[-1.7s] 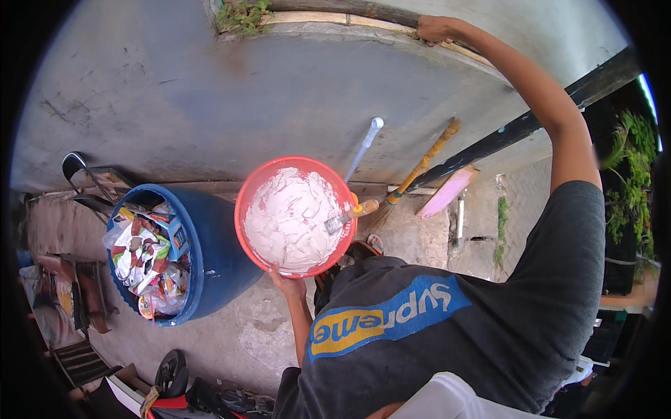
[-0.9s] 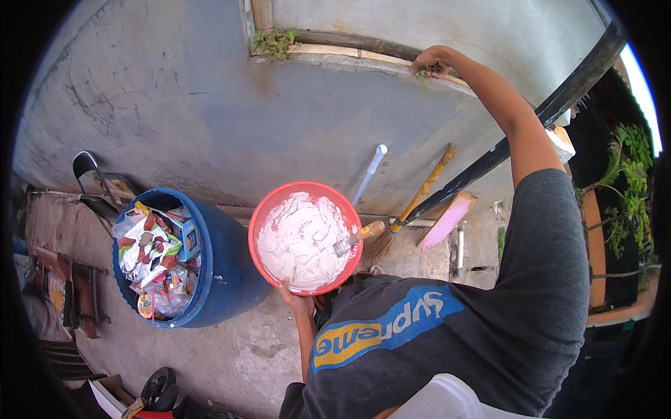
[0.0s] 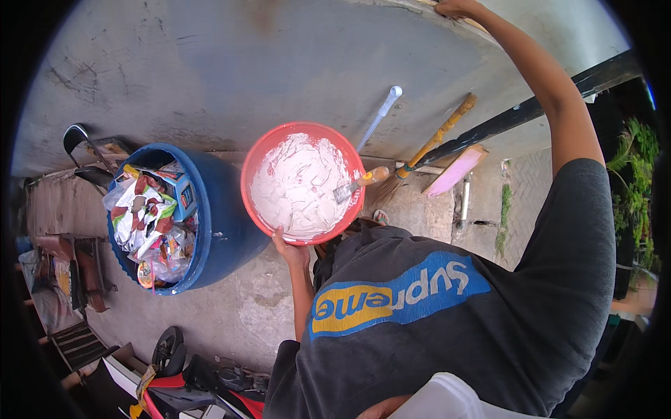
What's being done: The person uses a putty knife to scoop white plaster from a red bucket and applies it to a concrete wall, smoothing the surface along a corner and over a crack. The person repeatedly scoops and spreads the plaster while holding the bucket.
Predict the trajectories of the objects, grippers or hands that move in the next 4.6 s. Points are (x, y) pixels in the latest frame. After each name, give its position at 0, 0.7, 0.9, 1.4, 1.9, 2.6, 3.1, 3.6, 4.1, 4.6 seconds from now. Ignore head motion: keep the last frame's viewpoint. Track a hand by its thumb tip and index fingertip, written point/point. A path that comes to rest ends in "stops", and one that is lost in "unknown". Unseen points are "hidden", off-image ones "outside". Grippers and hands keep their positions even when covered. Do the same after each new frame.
red bucket of white plaster: (303, 183) (303, 183) (301, 181) (302, 178) (294, 176) (296, 174) (300, 172) (288, 175) (286, 175) (285, 189)
leafy green weed clump: outside outside outside outside outside outside outside outside outside (408, 110)
small green weed sprig: (443, 14) (441, 13) (447, 19) outside (424, 17) (469, 66) hidden hidden hidden hidden
left hand: (278, 227)/(279, 212) (275, 225)/(277, 209) (274, 223)/(276, 207) (278, 224)/(277, 204) (272, 227)/(272, 204) (276, 224)/(271, 202) (277, 221)/(275, 201) (271, 226)/(267, 209) (270, 227)/(265, 208) (269, 246)/(264, 225)
right hand: (438, 11)/(447, 16) (439, 19)/(451, 23) (451, 24)/(457, 25) outside/(436, 0) (430, 29)/(428, 17) (463, 70)/(470, 85) (346, 22)/(359, 1) outside outside (387, 101)/(388, 89)

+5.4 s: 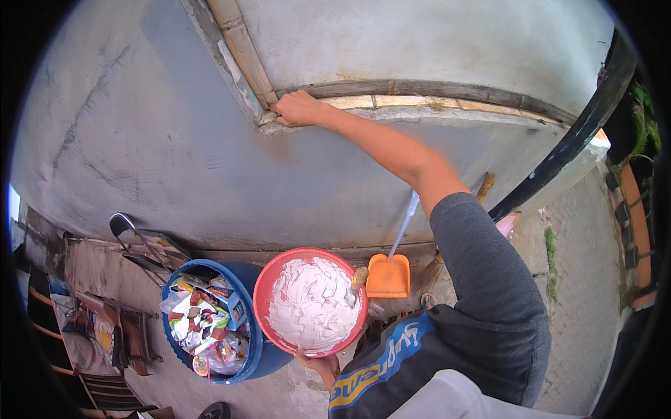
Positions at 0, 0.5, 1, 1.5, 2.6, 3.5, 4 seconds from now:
red bucket of white plaster: (310, 302) (312, 302) (313, 290) (318, 290) (321, 295) (324, 310) (326, 314)
left hand: (295, 348)/(295, 329) (299, 347)/(297, 330) (299, 335)/(298, 318) (303, 335)/(300, 319) (306, 339)/(305, 322) (316, 357)/(311, 341) (319, 361)/(312, 345)
right hand: (273, 124)/(282, 114) (276, 121)/(293, 117) (276, 123)/(294, 117) (275, 116)/(299, 114) (284, 120)/(302, 112) (300, 93)/(312, 95) (282, 128)/(290, 112)

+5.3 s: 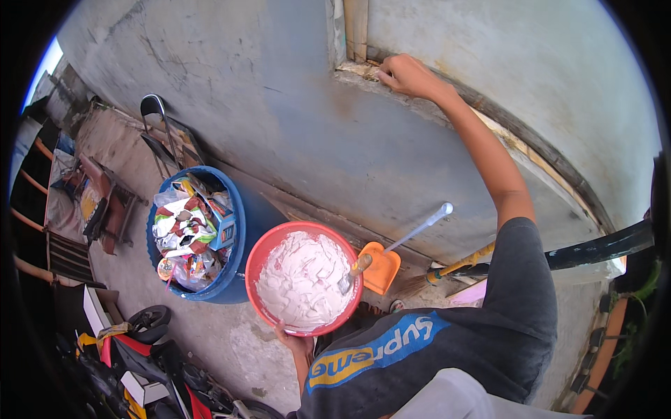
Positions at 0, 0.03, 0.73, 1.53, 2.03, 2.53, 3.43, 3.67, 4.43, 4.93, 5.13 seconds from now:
red bucket of white plaster: (304, 278) (304, 277) (309, 262) (315, 242) (312, 250) (315, 233) (324, 233) (321, 223) (328, 245) stops
putty knife with wooden handle: (354, 272) (354, 272) (354, 272) (354, 272) (354, 272) (354, 272) (392, 246) (431, 233) (397, 87) (392, 87) (390, 85)
left hand: (280, 322)/(281, 302) (280, 322)/(281, 301) (278, 303)/(280, 283) (279, 279)/(285, 263) (281, 284)/(285, 268) (283, 274)/(287, 259) (285, 254)/(296, 242) (282, 252)/(290, 238) (290, 268)/(299, 256) stops
right hand: (380, 80)/(389, 80) (379, 78)/(387, 78) (370, 74)/(371, 71) (369, 75)/(370, 73) (375, 75)/(379, 74) (396, 220)/(394, 205) (427, 251)/(414, 242) (463, 232)/(453, 221) (413, 94)/(415, 87) (405, 96)/(408, 89) (404, 93)/(407, 90)

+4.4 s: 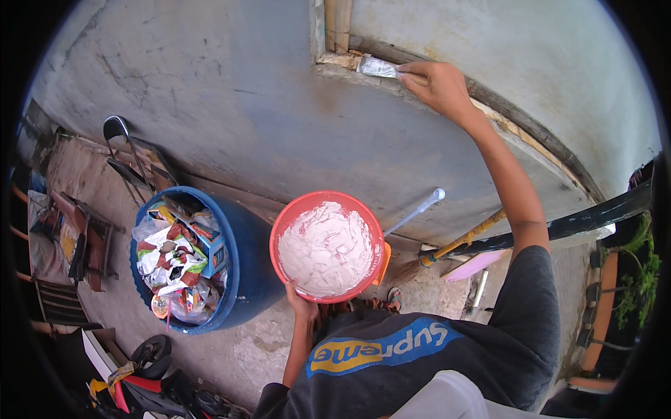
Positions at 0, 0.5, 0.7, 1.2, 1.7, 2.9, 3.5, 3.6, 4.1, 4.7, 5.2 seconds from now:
putty knife with wooden handle: (396, 72) (387, 72) (384, 71) (391, 76) (391, 71) (388, 89) (382, 80) (380, 81) (379, 89) (373, 81) (365, 88)
right hand: (404, 77)/(403, 69) (393, 80)/(394, 72) (392, 77)/(392, 73) (396, 85)/(397, 76) (391, 74)/(391, 75) (386, 97)/(387, 90) (383, 86)/(380, 80) (382, 88)/(381, 81) (377, 101)/(378, 90) (366, 87)/(367, 81) (355, 90)/(357, 86)

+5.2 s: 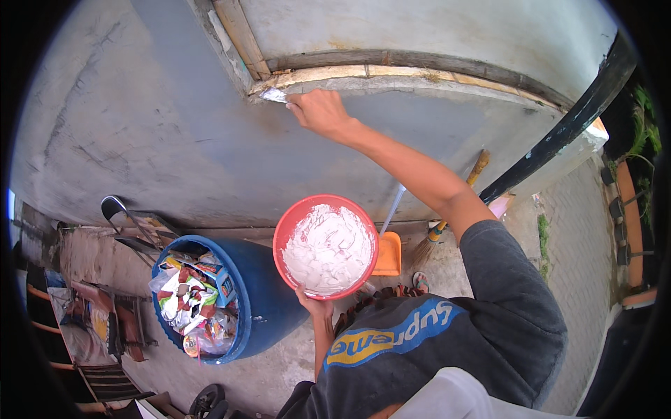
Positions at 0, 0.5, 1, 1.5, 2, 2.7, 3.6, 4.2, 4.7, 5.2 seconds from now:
red bucket of white plaster: (326, 246) (329, 247) (334, 239) (324, 256) (326, 242) (327, 242) (319, 248) (316, 252) (316, 255) (319, 249)
putty knife with wooden handle: (289, 101) (287, 103) (279, 102) (295, 88) (270, 92) (284, 93) (314, 87) (334, 83) stops
right hand: (290, 105)/(291, 101) (289, 106)/(288, 101) (279, 104)/(277, 99) (307, 88)/(305, 83) (279, 97)/(282, 93) (299, 94)/(296, 91) (280, 87)/(268, 85) (283, 84)/(283, 79) (286, 89)/(292, 82) (276, 78)/(303, 73)

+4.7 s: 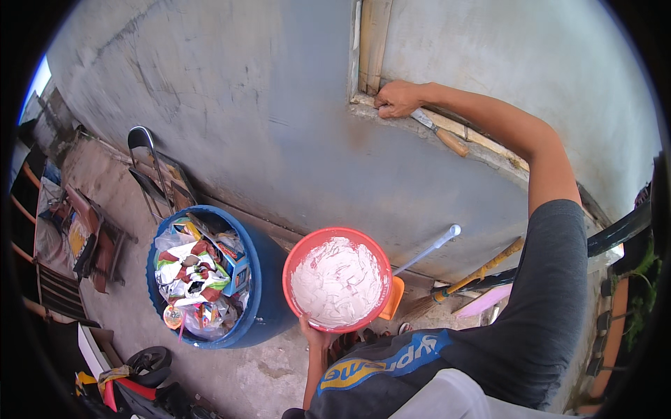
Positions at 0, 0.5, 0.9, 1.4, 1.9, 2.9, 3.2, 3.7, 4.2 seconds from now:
red bucket of white plaster: (338, 280) (344, 275) (330, 274) (331, 274) (344, 271) (361, 260) (362, 247) (379, 243) (390, 254)
putty knife with wooden handle: (439, 132) (439, 132) (439, 132) (439, 132) (439, 132) (439, 132) (435, 189) (421, 267) (404, 285)
left hand: (308, 313)/(312, 297) (310, 308)/(315, 292) (298, 315)/(301, 294) (297, 314)/(300, 294) (307, 305)/(310, 286) (325, 293)/(326, 275) (322, 282)/(323, 265) (335, 269)/(336, 254) (346, 274)/(348, 263)
right hand: (383, 113)/(390, 109) (389, 101)/(414, 109) (403, 105)/(395, 105) (396, 112)/(392, 110) (492, 142)/(490, 141) (472, 154)/(474, 131) (464, 146)/(463, 129) (432, 271)/(427, 262) (410, 290)/(407, 281)

